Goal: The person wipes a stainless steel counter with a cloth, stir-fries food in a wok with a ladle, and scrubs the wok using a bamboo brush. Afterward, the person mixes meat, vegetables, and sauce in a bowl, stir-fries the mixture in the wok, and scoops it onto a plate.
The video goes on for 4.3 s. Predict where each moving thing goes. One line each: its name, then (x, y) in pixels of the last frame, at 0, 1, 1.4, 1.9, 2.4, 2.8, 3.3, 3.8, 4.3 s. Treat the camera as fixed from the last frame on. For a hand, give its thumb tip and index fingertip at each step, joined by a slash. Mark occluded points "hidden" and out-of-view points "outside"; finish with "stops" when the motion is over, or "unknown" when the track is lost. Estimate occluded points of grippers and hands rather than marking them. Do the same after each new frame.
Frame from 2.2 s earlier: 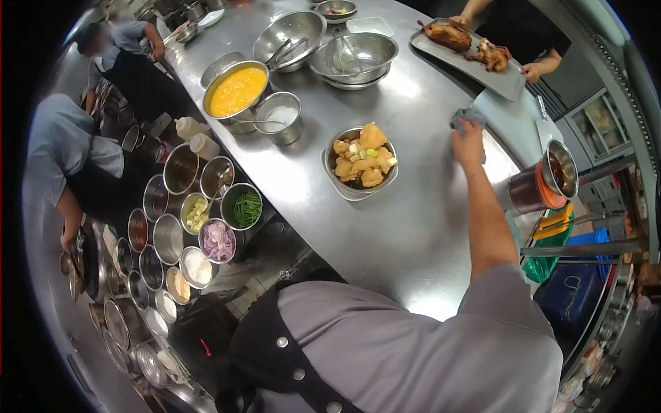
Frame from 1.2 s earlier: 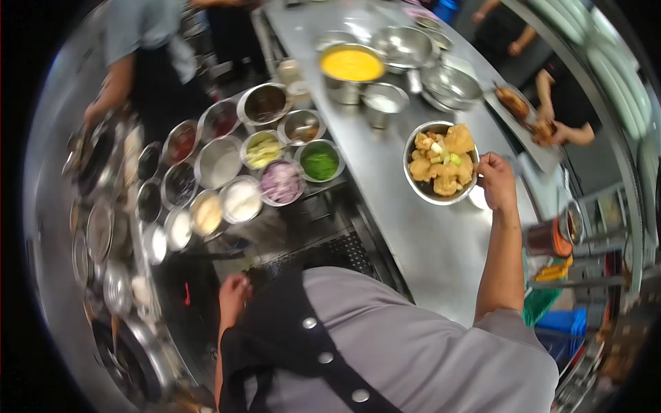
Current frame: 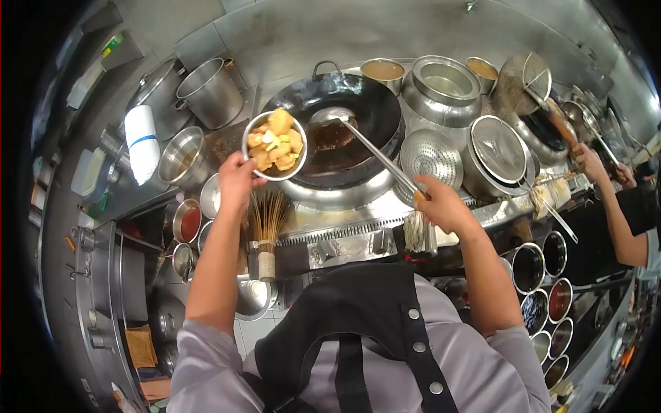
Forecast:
small steel bowl: (275, 146) (274, 114) (269, 157) (444, 365) outside hidden hidden hidden hidden
fried food pieces: (275, 142) (338, 133) stops
long ladle with wooden handle: (367, 145) (448, 163) (441, 213) (441, 237) stops
dark gray folded cloth: hidden hidden hidden hidden hidden hidden hidden (221, 237) (213, 264)
left hand: (254, 157)/(252, 165) (261, 131)/(261, 131) (260, 175)/(257, 180) (403, 330)/(401, 330) outside outside (362, 359)/(359, 355) (226, 245)/(209, 228) (198, 257)/(217, 237)
right hand: (420, 205)/(419, 177) (459, 258)/(464, 232) (431, 294)/(448, 274) outside/(391, 412) outside outside (435, 411)/(441, 403) (436, 357)/(442, 350) (422, 265)/(421, 264)

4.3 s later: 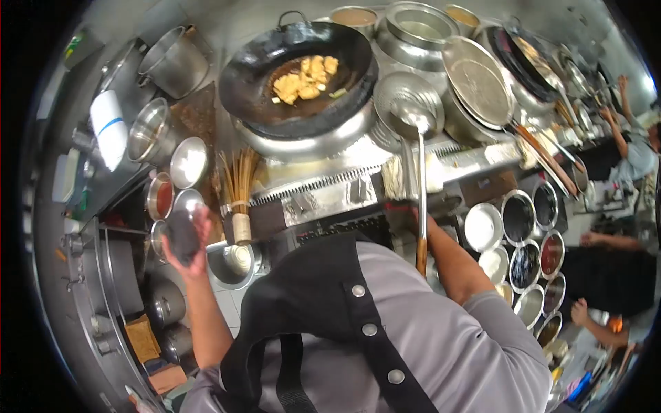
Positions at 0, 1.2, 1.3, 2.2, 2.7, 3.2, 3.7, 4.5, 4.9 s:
fried food pieces: (305, 81) (303, 79) (303, 80) (293, 69) (300, 63) (300, 63) (298, 67) (284, 68) (286, 42)
long ladle with wooden handle: (421, 176) (446, 149) (444, 141) (341, 129) (336, 123) (336, 123) (356, 103) (343, 134) (331, 114)
black wok: (296, 76) (296, 74) (296, 74) (293, 80) (296, 74) (296, 75) (294, 76) (287, 93) (288, 103)
dark gray folded cloth: (183, 235) (277, 128) (279, 127) (280, 142) (278, 130) (281, 130) (282, 128) (274, 176) (286, 202)
left hand: (166, 230)/(184, 206) (259, 111)/(274, 111) (266, 107)/(278, 108) (275, 125)/(276, 127) (278, 113)/(277, 114) (278, 112)/(277, 113) (276, 110)/(275, 111) (272, 153)/(271, 155) (279, 169)/(277, 169)
right hand: (405, 215)/(405, 213) (433, 221)/(438, 203) (434, 220)/(436, 197) (418, 195)/(393, 203) (400, 211)/(406, 210) (399, 208)/(408, 173) (353, 153)/(364, 127) (410, 201)/(399, 165) (380, 179)/(374, 144)

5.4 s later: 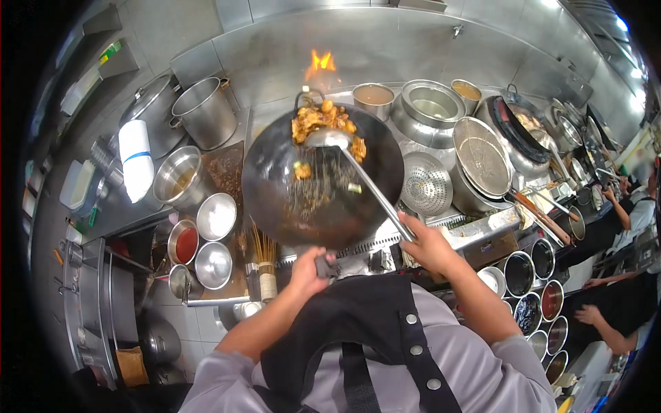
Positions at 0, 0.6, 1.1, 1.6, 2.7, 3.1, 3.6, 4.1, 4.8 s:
fried food pieces: (325, 126) (324, 123) (325, 158) (315, 151) (323, 156) (323, 156) (318, 138) (321, 129) (316, 153)
long ladle with wooden handle: (373, 188) (379, 199) (394, 206) (389, 208) (380, 205) (395, 215) (387, 205) (381, 207) (389, 196)
black wok: (322, 176) (323, 166) (323, 158) (322, 163) (326, 155) (323, 154) (323, 162) (323, 165) (321, 149)
dark gray folded cloth: (325, 267) (316, 244) (325, 211) (321, 229) (325, 214) (328, 214) (318, 237) (315, 244) (317, 205)
left hand: (321, 237)/(320, 238) (317, 224)/(315, 224) (322, 192)/(322, 193) (319, 210)/(319, 212) (322, 196)/(322, 198) (325, 194)/(325, 196) (318, 217)/(318, 219) (314, 221)/(313, 225) (305, 188)/(310, 193)
right hand: (410, 243)/(406, 215) (421, 267)/(416, 237) (447, 258)/(439, 232) (439, 261)/(429, 234) (409, 274)/(412, 250) (447, 267)/(439, 242) (435, 257)/(427, 232) (429, 255)/(422, 231) (407, 262)/(410, 240)

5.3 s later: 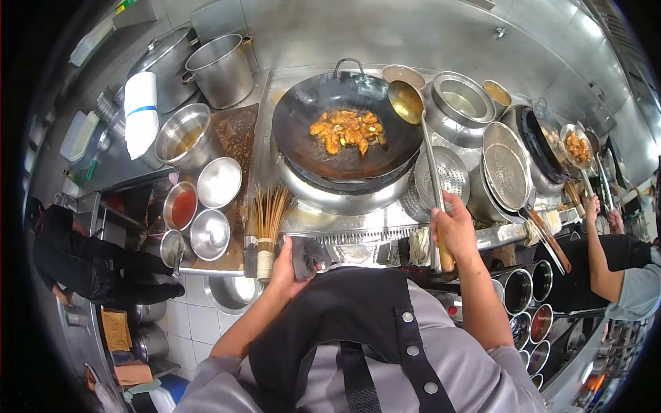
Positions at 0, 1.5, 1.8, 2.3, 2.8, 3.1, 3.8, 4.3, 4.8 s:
fried food pieces: (347, 131) (351, 138) (347, 119) (355, 171) (365, 154) (363, 159) (338, 149) (358, 147) (370, 187)
long ladle with wooden handle: (431, 165) (433, 191) (458, 176) (410, 231) (417, 219) (408, 218) (373, 217) (386, 210) (377, 253)
black wok: (347, 127) (351, 143) (344, 135) (365, 165) (344, 142) (332, 122) (334, 151) (362, 150) (351, 162)
dark gray folded cloth: (306, 257) (336, 214) (321, 225) (319, 252) (319, 207) (282, 212) (306, 239) (319, 244) (300, 245)
left hand: (286, 233)/(311, 241) (336, 192)/(336, 195) (331, 210)/(323, 199) (325, 225)/(321, 225) (320, 186)/(318, 187) (299, 214)/(286, 192) (313, 223)/(310, 224) (325, 222)/(321, 226) (311, 228)/(312, 231)
right hand: (435, 209)/(440, 192) (451, 256)/(450, 228) (460, 226)/(462, 205) (449, 248)/(417, 244) (447, 258)/(428, 246) (436, 257)/(425, 249) (401, 281)/(403, 272) (403, 280)/(407, 276) (373, 284)/(372, 280)

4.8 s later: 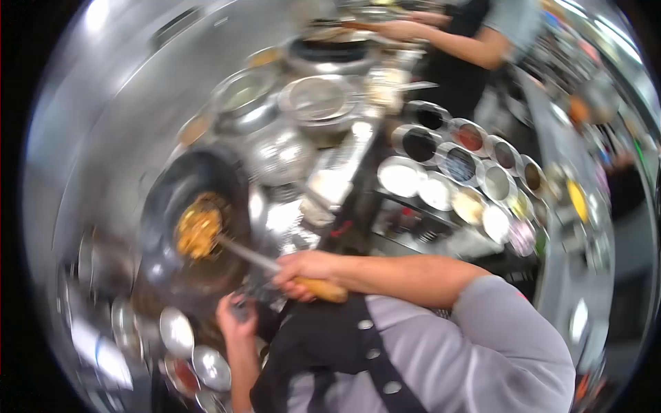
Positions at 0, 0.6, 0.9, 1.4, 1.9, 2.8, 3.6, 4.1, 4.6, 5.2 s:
fried food pieces: (199, 230) (426, 218) (532, 301) (597, 329) (580, 321) stops
long ladle with wooden handle: (253, 258) (489, 366) (538, 400) (582, 388) (574, 371) (578, 372) (572, 374) (586, 369) (590, 371) (584, 382)
black wok: (196, 227) (444, 251) (531, 331) (564, 342) (566, 326) (562, 324) (575, 321) (578, 322) (583, 323) (587, 327)
dark gray folded cloth: (240, 308) (352, 349) (450, 369) (513, 376) (517, 367) (514, 360) (528, 361) (533, 356) (540, 354) (543, 364)
left hand: (231, 290)/(234, 291) (363, 332)/(360, 340) (469, 356)/(464, 363) (524, 365)/(522, 369) (527, 357)/(525, 358) (525, 351)/(523, 351) (540, 353)/(537, 352) (544, 349)/(541, 348) (551, 348)/(548, 346) (553, 356)/(551, 353)
right hand: (276, 277)/(276, 275) (481, 407)/(476, 386) outside (562, 407)/(566, 397) (551, 393)/(558, 385) (556, 393)/(565, 383) (550, 411)/(557, 393) (576, 402)/(574, 390) (576, 409)/(575, 392) outside/(569, 400)

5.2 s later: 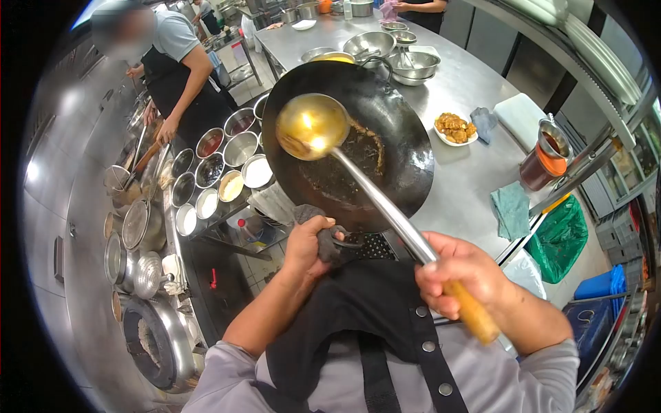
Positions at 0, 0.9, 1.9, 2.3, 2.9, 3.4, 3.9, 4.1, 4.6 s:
long ladle with wooden handle: (381, 201) (488, 167) (347, 157) (132, 299) (108, 296) (106, 290) (99, 257) (96, 264) (105, 289)
black wok: (347, 147) (251, 201) (139, 343) (131, 347) (125, 340) (114, 334) (116, 331) (118, 333) (123, 346)
dark gray folded cloth: (324, 236) (233, 309) (171, 352) (161, 359) (154, 353) (133, 335) (137, 342) (138, 343) (136, 336)
left hand: (329, 218)/(324, 218) (225, 280)/(225, 284) (152, 367)/(155, 364) (152, 357)/(153, 357) (145, 353)/(149, 354) (134, 328)/(128, 339) (139, 335)/(130, 344) (140, 335)/(132, 345) (138, 330)/(131, 341)
right hand: (431, 268)/(404, 241) (488, 217)/(496, 192) (374, 220)/(373, 236) (171, 308)/(157, 293) (113, 292)/(112, 291) (114, 286)/(113, 284) (99, 252)/(100, 251) (94, 249)/(95, 249) (111, 272)/(111, 272)

